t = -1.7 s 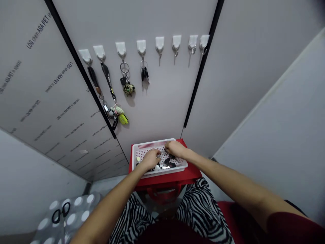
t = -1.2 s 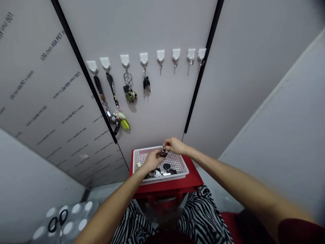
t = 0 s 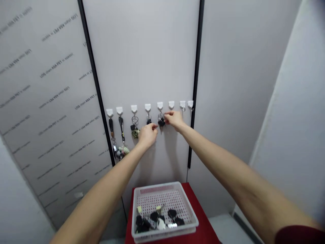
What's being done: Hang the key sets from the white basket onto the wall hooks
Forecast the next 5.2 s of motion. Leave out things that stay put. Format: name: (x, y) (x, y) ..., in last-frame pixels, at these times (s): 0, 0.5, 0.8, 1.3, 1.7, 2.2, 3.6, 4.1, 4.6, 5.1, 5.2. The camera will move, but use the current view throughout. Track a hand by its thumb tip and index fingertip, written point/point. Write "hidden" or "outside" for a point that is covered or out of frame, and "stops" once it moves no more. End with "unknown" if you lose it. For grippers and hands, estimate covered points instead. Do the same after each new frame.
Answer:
bunch of black and silver keys: hidden hidden (159, 210) (157, 182) (167, 146) (171, 114) (172, 119) stops
black keys with metal clip: hidden hidden hidden hidden hidden hidden hidden (155, 209) (161, 180) (172, 166) (171, 167)
left hand: (156, 131)/(157, 127) (153, 218)/(155, 209) (154, 207)/(153, 209) (156, 183)/(155, 182) (162, 150)/(163, 147) (170, 120)/(170, 115) (149, 221)/(152, 214) (153, 204)/(155, 199) (159, 174)/(157, 167) (169, 162)/(167, 157) (168, 162)/(166, 158)
right hand: (165, 115)/(164, 115) (170, 221)/(165, 212) (166, 210)/(162, 209) (159, 186)/(159, 186) (168, 142)/(168, 145) (173, 109)/(173, 111) (166, 210)/(167, 213) (160, 217)/(155, 206) (166, 181)/(164, 177) (178, 159)/(177, 159) (178, 165)/(177, 165)

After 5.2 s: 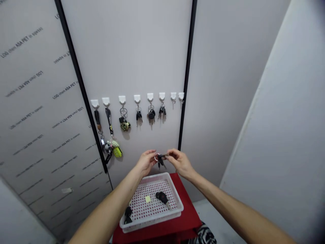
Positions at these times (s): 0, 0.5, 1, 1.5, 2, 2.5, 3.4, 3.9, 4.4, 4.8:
black keys with metal clip: (160, 159) (158, 161) (172, 122) (172, 118) stops
dark key fob set: (162, 197) (162, 197) (162, 197) (162, 197) (158, 195) (157, 172) (181, 111) stops
left hand: (157, 154)/(155, 150) (161, 154)/(160, 152) (166, 135)/(165, 129) (162, 147)/(162, 143) (154, 203)/(157, 198) (159, 162)/(160, 163) (169, 130)/(170, 129) (138, 148)/(130, 134) (129, 127)/(109, 107) (108, 128)/(90, 122)
right hand: (167, 157)/(165, 157) (165, 160)/(163, 157) (176, 110)/(175, 111) (176, 112)/(176, 110) (161, 200)/(158, 194) (161, 163)/(161, 166) (185, 103)/(185, 105) (144, 154)/(139, 137) (132, 127)/(142, 102) (123, 124)/(128, 115)

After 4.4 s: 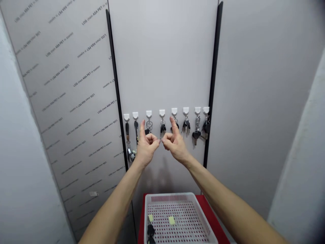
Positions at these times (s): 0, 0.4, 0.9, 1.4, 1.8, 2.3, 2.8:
brown leather strap with car fob: (128, 138) (128, 138) (122, 129) (116, 119) (155, 168) (167, 206) (167, 206)
black lanyard with neon green tag: (137, 134) (137, 134) (129, 133) (121, 132) (155, 199) (170, 224) (170, 224)
key ring with yellow-green charm: (149, 128) (149, 128) (151, 121) (154, 163) (177, 213) (194, 219) (194, 219)
round-headed black keys on ring: (176, 127) (176, 127) (176, 127) (176, 127) (176, 127) (173, 127) (175, 108)
left hand: (160, 140)/(143, 122) (137, 140)/(123, 133) unknown
right hand: (163, 141)/(171, 119) (151, 137)/(154, 128) (152, 115)/(150, 117) (156, 156)/(154, 159) (180, 199)/(176, 203) (174, 128)/(175, 128) (177, 107)/(174, 112)

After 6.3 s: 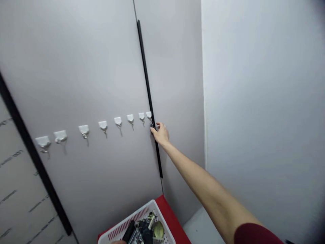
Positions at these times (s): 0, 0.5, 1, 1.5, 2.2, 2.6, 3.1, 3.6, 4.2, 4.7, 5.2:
black lanyard with neon green tag: outside outside outside outside outside outside outside (50, 227) outside (34, 204) (51, 195)
dark key fob set: (154, 127) (152, 114) hidden hidden hidden hidden hidden hidden hidden hidden hidden
right hand: (152, 129)/(156, 126) (153, 107)/(151, 109) (132, 203)/(134, 211) (120, 159)/(118, 181) outside outside (94, 226)/(98, 227) (55, 180)/(63, 177) (17, 185)/(25, 180) (33, 162)/(42, 160) (77, 193)/(79, 191)

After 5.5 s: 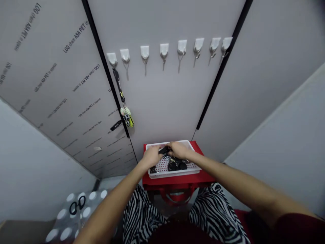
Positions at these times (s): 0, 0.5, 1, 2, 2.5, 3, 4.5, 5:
brown leather strap with car fob: (165, 150) (162, 138) (142, 92) (131, 90) stops
black keys with metal clip: hidden hidden hidden hidden hidden hidden (173, 148) (152, 82)
left hand: (162, 155)/(163, 150) (163, 142)/(164, 139) (140, 80)/(137, 80) (132, 94)/(128, 87) (167, 155)/(168, 150) (165, 157)/(167, 153) (171, 134)/(171, 131) (154, 92)/(152, 84)
right hand: (169, 154)/(165, 150) (165, 136)/(165, 135) (134, 68)/(135, 62) (142, 88)/(141, 82) (183, 152)/(180, 150) (182, 154)/(178, 151) (173, 142)/(168, 144) (152, 75)/(150, 80)

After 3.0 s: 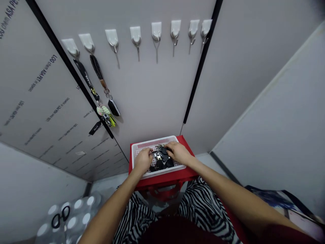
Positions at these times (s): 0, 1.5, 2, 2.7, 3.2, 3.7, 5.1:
key ring with yellow-green charm: (174, 153) (174, 153) (174, 153) (174, 153) (172, 148) (170, 143) (142, 71)
black keys with metal clip: hidden (154, 148) (121, 77) (122, 81) stops
left hand: (150, 156)/(153, 152) (151, 134)/(152, 130) (125, 87)/(122, 77) (136, 119)/(133, 111) (166, 160)/(167, 152) (156, 151)/(159, 143) (130, 47)/(130, 37)
right hand: (167, 152)/(164, 148) (154, 142)/(150, 144) (119, 66)/(120, 73) (143, 103)/(141, 103) (175, 159)/(171, 154) (171, 140)/(166, 138) (140, 43)/(141, 48)

